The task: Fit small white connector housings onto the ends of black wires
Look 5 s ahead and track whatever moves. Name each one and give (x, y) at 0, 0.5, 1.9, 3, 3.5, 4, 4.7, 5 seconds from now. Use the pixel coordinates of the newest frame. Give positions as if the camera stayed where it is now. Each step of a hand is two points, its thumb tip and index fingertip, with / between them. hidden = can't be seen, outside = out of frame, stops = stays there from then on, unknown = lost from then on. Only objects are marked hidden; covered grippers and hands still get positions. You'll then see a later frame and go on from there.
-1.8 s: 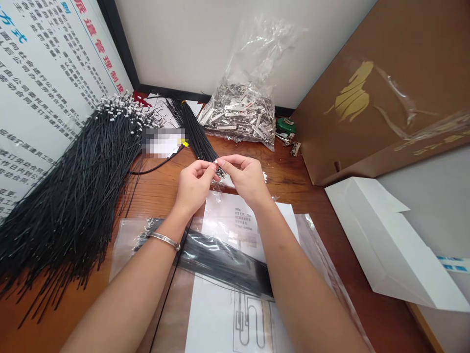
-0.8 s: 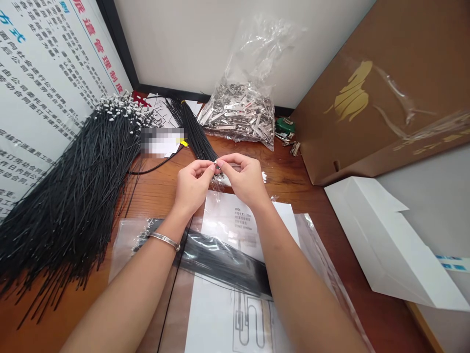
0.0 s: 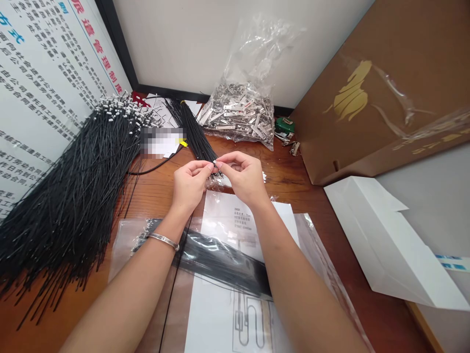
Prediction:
thin black wire: (182, 247) (182, 247) (183, 246) (185, 246) (188, 244) (193, 216) hidden hidden
small white connector housing: (214, 162) (215, 164) (217, 163) (215, 158) (223, 149) (256, 147) hidden hidden
left hand: (215, 164)/(213, 167) (217, 166)/(215, 169) (217, 166)/(216, 169) (217, 162)/(214, 166) (221, 164)/(220, 169) (227, 173)/(232, 170) (148, 141)/(170, 135) (164, 139)/(187, 146)
right hand: (215, 164)/(217, 164) (215, 166)/(218, 167) (218, 165)/(219, 165) (217, 162)/(214, 161) (221, 155)/(223, 152) (257, 140)/(254, 147) (220, 168)/(219, 167) (210, 175)/(211, 174)

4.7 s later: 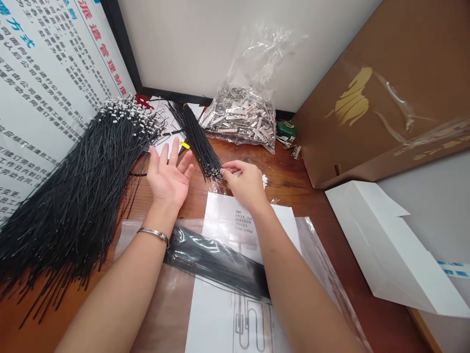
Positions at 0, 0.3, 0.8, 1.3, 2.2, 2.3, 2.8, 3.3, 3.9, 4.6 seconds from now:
thin black wire: hidden (193, 143) (204, 142) (197, 139) (223, 160) (227, 158) (214, 152) (208, 173) (200, 204) (217, 257)
left hand: (152, 143)/(174, 138) (168, 141)/(191, 148) (213, 167)/(217, 182) (215, 163)/(213, 172) (218, 163)/(221, 159) (220, 164)/(221, 159) (203, 161)/(208, 154) (219, 190)/(200, 199) (218, 170)/(214, 172) (221, 162)/(211, 177)
right hand: (222, 170)/(221, 170) (212, 177)/(213, 177) (231, 160)/(227, 163) (216, 169)/(217, 170) (275, 148)/(259, 159) (290, 145)/(273, 153) (276, 145)/(281, 145) unknown

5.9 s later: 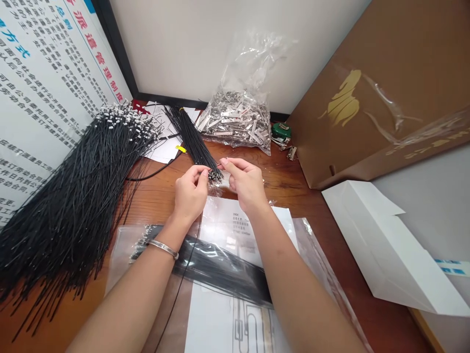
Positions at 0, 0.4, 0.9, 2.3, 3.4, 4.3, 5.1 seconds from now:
thin black wire: (191, 255) (196, 235) (201, 216) (240, 243) (196, 258) (186, 256) (199, 261)
left hand: (209, 171)/(211, 174) (225, 176)/(224, 175) (220, 168)/(226, 180) (243, 207)/(230, 212) (217, 170)/(217, 179) stops
right hand: (221, 159)/(221, 162) (243, 151)/(242, 155) (266, 145)/(261, 151) (229, 156)/(232, 159) (212, 171)/(212, 174) (213, 170)/(214, 171) (214, 170)/(215, 171)

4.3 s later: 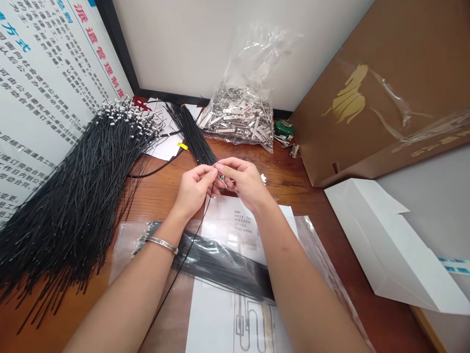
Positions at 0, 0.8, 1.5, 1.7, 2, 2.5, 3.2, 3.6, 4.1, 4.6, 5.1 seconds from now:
thin black wire: (188, 252) (201, 257) (200, 257) (196, 259) (195, 258) (195, 259) (191, 259) (190, 259) (177, 255) (175, 254) (196, 258)
small white connector housing: hidden hidden hidden hidden hidden (240, 175) (215, 167) (214, 164) stops
right hand: (215, 167)/(216, 168) (216, 167)/(217, 169) (218, 164)/(218, 169) (249, 157)/(247, 161) (248, 175)/(241, 174) (247, 179)/(240, 180) (215, 166)/(215, 169) (216, 167)/(213, 168) (217, 169)/(216, 170) (216, 166)/(216, 167) (219, 165)/(218, 165)

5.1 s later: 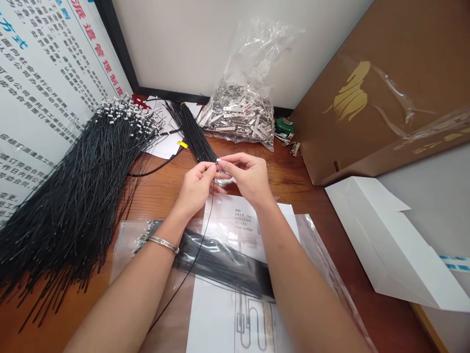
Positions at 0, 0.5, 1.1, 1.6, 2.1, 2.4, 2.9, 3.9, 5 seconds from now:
thin black wire: (197, 256) (196, 256) (194, 258) (194, 258) (193, 258) (193, 257) (193, 258) (190, 258) (187, 258)

